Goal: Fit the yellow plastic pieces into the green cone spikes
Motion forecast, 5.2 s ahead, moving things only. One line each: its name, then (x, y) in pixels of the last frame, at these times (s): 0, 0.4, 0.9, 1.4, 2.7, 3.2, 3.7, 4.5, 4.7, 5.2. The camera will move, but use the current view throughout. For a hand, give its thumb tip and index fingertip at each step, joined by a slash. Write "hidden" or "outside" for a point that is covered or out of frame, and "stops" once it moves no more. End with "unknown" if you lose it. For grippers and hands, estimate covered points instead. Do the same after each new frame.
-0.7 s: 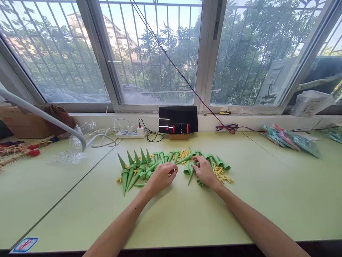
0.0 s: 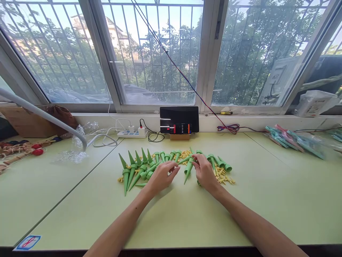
green cone spike: (189, 170) (182, 174) (181, 169) (174, 160) (174, 166) (174, 167) (173, 167) (174, 167) (174, 167) (177, 170)
left hand: (179, 168)/(179, 171) (180, 168)/(182, 160) (183, 171)/(187, 161) (175, 162)/(177, 156) (175, 161)/(177, 153) (176, 161)/(177, 154) (176, 161)/(177, 155) (176, 161)/(176, 154) (176, 160)/(176, 154) (180, 163)/(180, 156)
right hand: (195, 161)/(191, 158) (189, 166)/(184, 163) (187, 169)/(183, 166) (188, 168)/(186, 160) (183, 172)/(181, 167) (183, 173)/(181, 168) (189, 175)/(182, 171) (188, 170)/(182, 172) (186, 168)/(182, 171) (189, 164)/(188, 168)

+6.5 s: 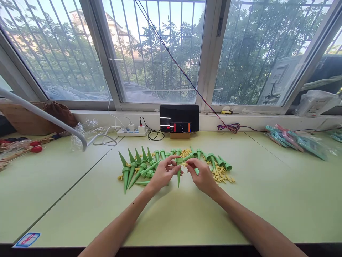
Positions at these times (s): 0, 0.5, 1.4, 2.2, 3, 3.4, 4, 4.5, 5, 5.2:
right hand: (188, 165)/(185, 165) (187, 165)/(186, 168) (185, 168)/(185, 171) (187, 167)/(185, 170) (185, 171)/(181, 167) (185, 171)/(182, 168) (185, 171)/(182, 168) (185, 170)/(183, 171) (185, 170)/(188, 178) (185, 169)/(188, 177)

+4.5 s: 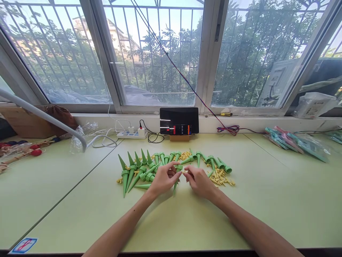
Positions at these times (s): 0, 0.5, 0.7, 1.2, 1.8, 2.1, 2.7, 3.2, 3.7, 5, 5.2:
right hand: (185, 173)/(183, 174) (185, 173)/(188, 181) (185, 172)/(188, 180) (185, 171)/(186, 179) (185, 172)/(183, 168) (184, 172)/(183, 169) (186, 170)/(185, 173) (187, 170)/(185, 173) (188, 169)/(185, 171) (189, 169)/(186, 167) (189, 169)/(186, 167)

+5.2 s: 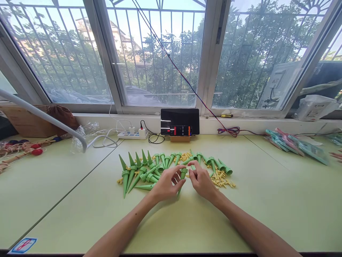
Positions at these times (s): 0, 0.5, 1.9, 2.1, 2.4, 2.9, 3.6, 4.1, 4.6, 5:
left hand: (185, 180)/(188, 168) (183, 173)/(184, 164) (183, 173)/(184, 164) (183, 174)/(185, 164) (183, 173)/(185, 164) (183, 174)/(185, 164) (182, 171)/(182, 163) (182, 175)/(183, 166) (184, 175)/(185, 166) (184, 176)/(186, 167)
right hand: (189, 170)/(187, 168) (187, 171)/(185, 168) (186, 175)/(187, 181) (185, 173)/(189, 182) (186, 172)/(188, 182) (186, 171)/(188, 182) (184, 172)/(186, 172) (186, 172)/(188, 178) (187, 170)/(187, 175) (187, 170)/(187, 172)

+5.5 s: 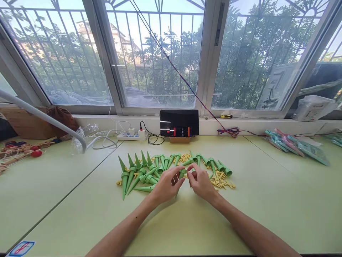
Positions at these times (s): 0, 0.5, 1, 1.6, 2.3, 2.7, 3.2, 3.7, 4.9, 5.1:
left hand: (184, 179)/(187, 169) (183, 175)/(184, 168) (182, 174)/(183, 167) (182, 175)/(184, 167) (182, 174)/(183, 165) (182, 172)/(181, 164) (182, 173)/(182, 166) (182, 172)/(182, 166) (183, 176)/(186, 167) (184, 177)/(187, 167)
right hand: (188, 173)/(187, 173) (186, 173)/(184, 174) (185, 178)/(182, 174) (185, 176)/(188, 183) (184, 175)/(184, 179) (184, 178)/(183, 173) (185, 178)/(185, 179) (185, 177)/(184, 179) (187, 173)/(185, 176) (187, 172)/(186, 175)

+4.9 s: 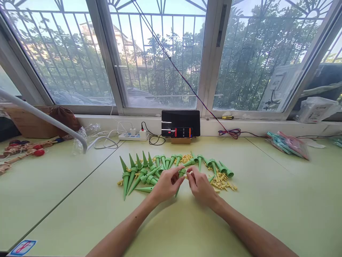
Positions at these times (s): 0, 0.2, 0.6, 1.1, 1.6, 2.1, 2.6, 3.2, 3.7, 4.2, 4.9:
right hand: (188, 174)/(186, 177) (188, 173)/(187, 176) (188, 172)/(189, 174) (187, 172)/(188, 174) (186, 177)/(184, 173) (186, 177)/(184, 175) (187, 175)/(188, 183) (184, 178)/(183, 175) (185, 180)/(184, 178) (185, 179)/(186, 182) (186, 176)/(187, 183)

